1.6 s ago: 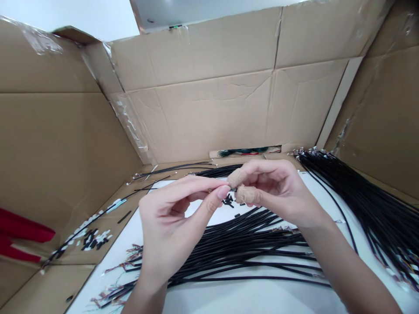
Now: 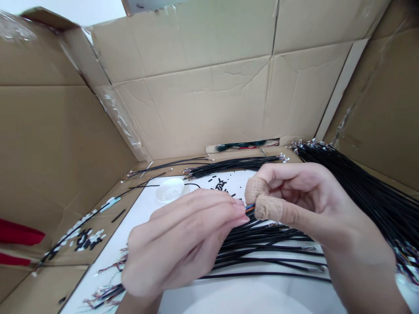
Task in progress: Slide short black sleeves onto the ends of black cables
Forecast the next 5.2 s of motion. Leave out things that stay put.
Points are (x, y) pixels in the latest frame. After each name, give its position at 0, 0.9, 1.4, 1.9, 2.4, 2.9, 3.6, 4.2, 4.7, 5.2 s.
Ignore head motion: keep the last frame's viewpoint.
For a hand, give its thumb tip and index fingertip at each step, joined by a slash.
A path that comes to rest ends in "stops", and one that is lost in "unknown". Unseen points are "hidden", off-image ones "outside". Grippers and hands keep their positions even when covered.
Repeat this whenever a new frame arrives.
black cable with colored wire ends: (251, 209) (277, 194) (250, 209) (256, 212) (274, 203) (251, 212) (307, 186) (311, 186) (301, 187) (294, 195)
short black sleeve: hidden hidden hidden hidden hidden hidden (249, 211) (262, 199) hidden (243, 196)
left hand: (234, 218)/(261, 222) (234, 206)/(246, 206) (224, 216)/(251, 220) unknown
right hand: (249, 211)/(256, 216) (256, 205)/(248, 210) (249, 213)/(250, 218) (245, 218)/(252, 233) (258, 212)/(247, 214) (270, 205)/(250, 224) (297, 189)/(286, 197) (285, 193)/(293, 195) (275, 195)/(273, 199) (275, 199)/(262, 222)

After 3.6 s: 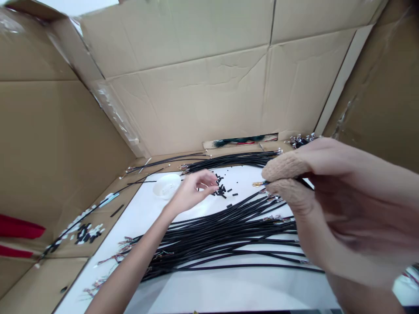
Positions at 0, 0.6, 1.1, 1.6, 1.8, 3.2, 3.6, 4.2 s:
black cable with colored wire ends: (288, 181) (293, 180) (284, 182) (276, 190) (276, 191) (261, 197) (239, 200) (246, 206)
short black sleeve: (230, 206) (232, 194) hidden (221, 191) (220, 191) (213, 195) (211, 194) (220, 198)
right hand: (280, 184)/(264, 192) (269, 188)/(271, 190) (260, 190)/(254, 194) (259, 194)/(244, 217) (259, 191)/(246, 208) (255, 200)/(236, 216) unknown

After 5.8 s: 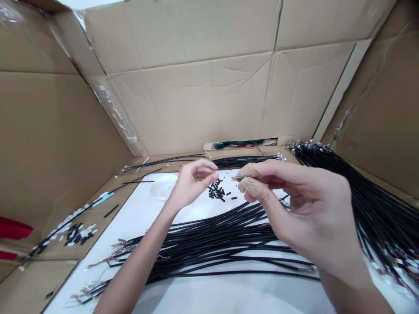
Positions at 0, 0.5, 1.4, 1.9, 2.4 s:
black cable with colored wire ends: (242, 179) (252, 179) (261, 189) (264, 193) (264, 195)
short black sleeve: hidden hidden (223, 184) (226, 192) (227, 195)
right hand: (248, 184)/(241, 191) (256, 185)/(253, 196) (254, 192)/(249, 194) (258, 200)/(255, 214) (260, 195)/(245, 201)

